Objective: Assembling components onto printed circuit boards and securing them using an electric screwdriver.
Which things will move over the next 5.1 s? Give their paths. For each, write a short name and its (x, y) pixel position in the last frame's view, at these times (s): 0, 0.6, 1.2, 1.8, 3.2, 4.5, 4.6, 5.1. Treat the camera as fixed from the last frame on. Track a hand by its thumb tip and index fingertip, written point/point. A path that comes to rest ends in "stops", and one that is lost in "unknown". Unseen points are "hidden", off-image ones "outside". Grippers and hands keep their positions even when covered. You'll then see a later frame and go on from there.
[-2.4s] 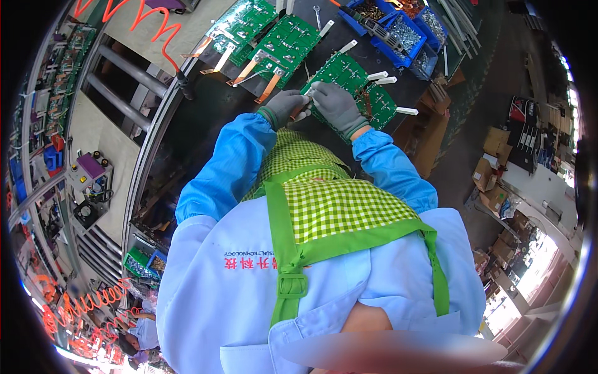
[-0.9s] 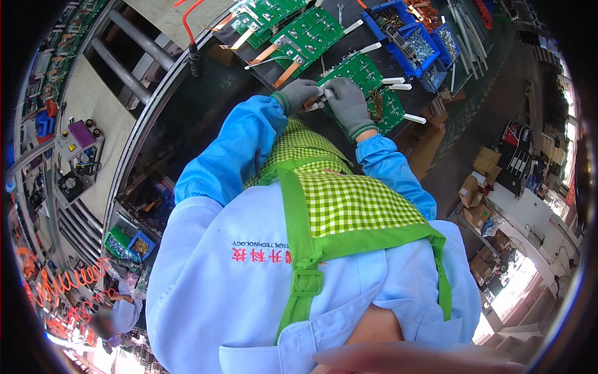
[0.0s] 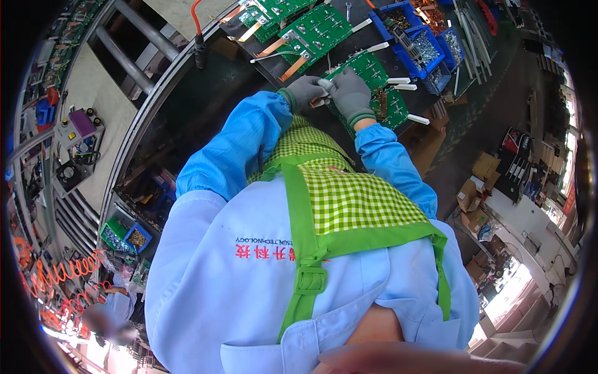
bent copper strip: (316, 101) (318, 100) (313, 89) stops
bent copper strip: hidden hidden hidden (366, 108) (359, 116) (337, 112) (333, 116) (327, 117)
left hand: (327, 92)/(331, 90) (327, 92)/(328, 93) (301, 89)/(307, 90) (327, 114)/(331, 113) (329, 100)/(335, 100) (330, 103)/(335, 104) (333, 105)/(336, 106) (335, 105)/(332, 108)
right hand: (330, 85)/(338, 82) (333, 92)/(338, 83) (379, 107)/(385, 101) (374, 96)/(381, 93) (364, 126)/(364, 120) (328, 134)/(329, 126) (327, 134)/(327, 126) (347, 123)/(349, 112)

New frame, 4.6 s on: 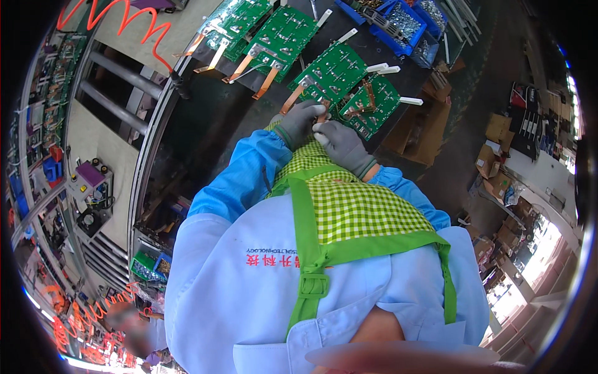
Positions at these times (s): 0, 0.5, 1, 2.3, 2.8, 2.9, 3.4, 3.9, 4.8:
left hand: (320, 106)/(325, 106) (323, 105)/(322, 109) (309, 113)/(308, 116) (311, 115)/(312, 114) (315, 110)/(315, 112) (317, 107)/(316, 111) (320, 106)/(321, 109) stops
right hand: (318, 138)/(317, 130) (336, 123)/(335, 111) (430, 55)/(430, 52) (399, 30)/(396, 27) (411, 44)/(407, 39) (370, 79)/(367, 73) (325, 102)/(325, 96) stops

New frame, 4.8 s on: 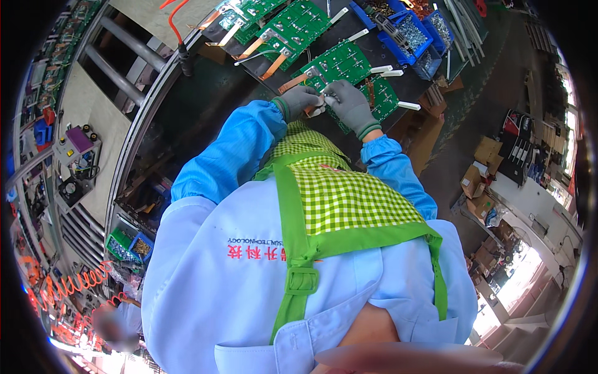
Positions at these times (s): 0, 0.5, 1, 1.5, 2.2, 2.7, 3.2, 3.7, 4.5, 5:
bent copper strip: hidden hidden hidden hidden (377, 105) (387, 93) (393, 93) (351, 123) (337, 117) (335, 116)
left hand: (322, 101)/(323, 101) (322, 103)/(324, 101) (321, 102)/(323, 101) (321, 103)/(324, 102) (297, 122)/(304, 123) (326, 122)/(329, 115) (328, 103)/(331, 106) (332, 114)/(340, 114) (342, 112)/(341, 117) (338, 114)/(337, 118)
right hand: (328, 98)/(329, 93) (322, 98)/(333, 95) (328, 101)/(334, 96) (328, 104)/(335, 100) (377, 114)/(376, 109) (379, 111)/(379, 106) (384, 109)/(388, 102) (352, 129)/(340, 130) (383, 131)/(372, 135) (371, 116)/(371, 113)

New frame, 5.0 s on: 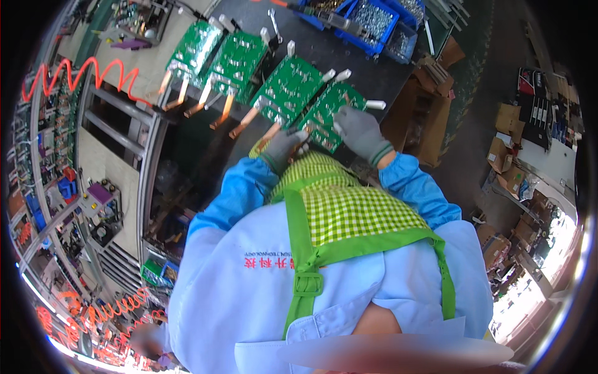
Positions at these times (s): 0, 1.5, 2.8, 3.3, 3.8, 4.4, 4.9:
right hand: (337, 127)/(338, 124) (370, 31)/(368, 27) (403, 43)/(403, 42) (314, 136)/(314, 128) (316, 135)/(314, 129) (316, 126)/(309, 120) (317, 132)/(314, 126)

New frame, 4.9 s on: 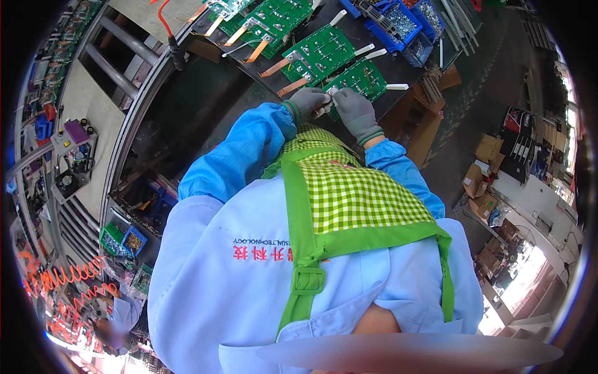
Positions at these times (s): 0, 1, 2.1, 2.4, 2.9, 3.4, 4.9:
left hand: (329, 96)/(331, 99) (331, 96)/(331, 101) (331, 93)/(332, 100) (331, 93)/(330, 100) (323, 97)/(326, 104) (322, 100)/(325, 101) (317, 103)/(323, 103)
right hand: (337, 100)/(334, 94) (341, 102)/(335, 89) (349, 92)/(341, 83) (344, 89)/(341, 82) (333, 99)/(333, 97) (329, 97)/(329, 92) (325, 99)/(330, 91)

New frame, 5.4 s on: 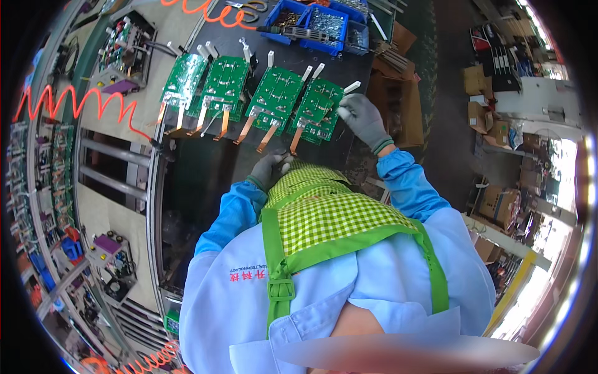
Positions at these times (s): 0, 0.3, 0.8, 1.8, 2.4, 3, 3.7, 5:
bent copper strip: (328, 111) (326, 117) (347, 122) (330, 145) (322, 148) hidden hidden hidden
left hand: (280, 153)/(287, 151) (299, 166)/(304, 159) (315, 145)/(318, 149) (318, 140)/(319, 139) (323, 139)/(323, 140) (316, 146)/(320, 151) (309, 151)/(310, 155) (310, 148)/(310, 151)
right hand: (337, 115)/(339, 107) (334, 115)/(329, 109) (348, 123)/(340, 124) (332, 148)/(329, 159) (328, 149)/(326, 164) (355, 41)/(354, 38) (344, 42)/(343, 42) (324, 33)/(322, 34)

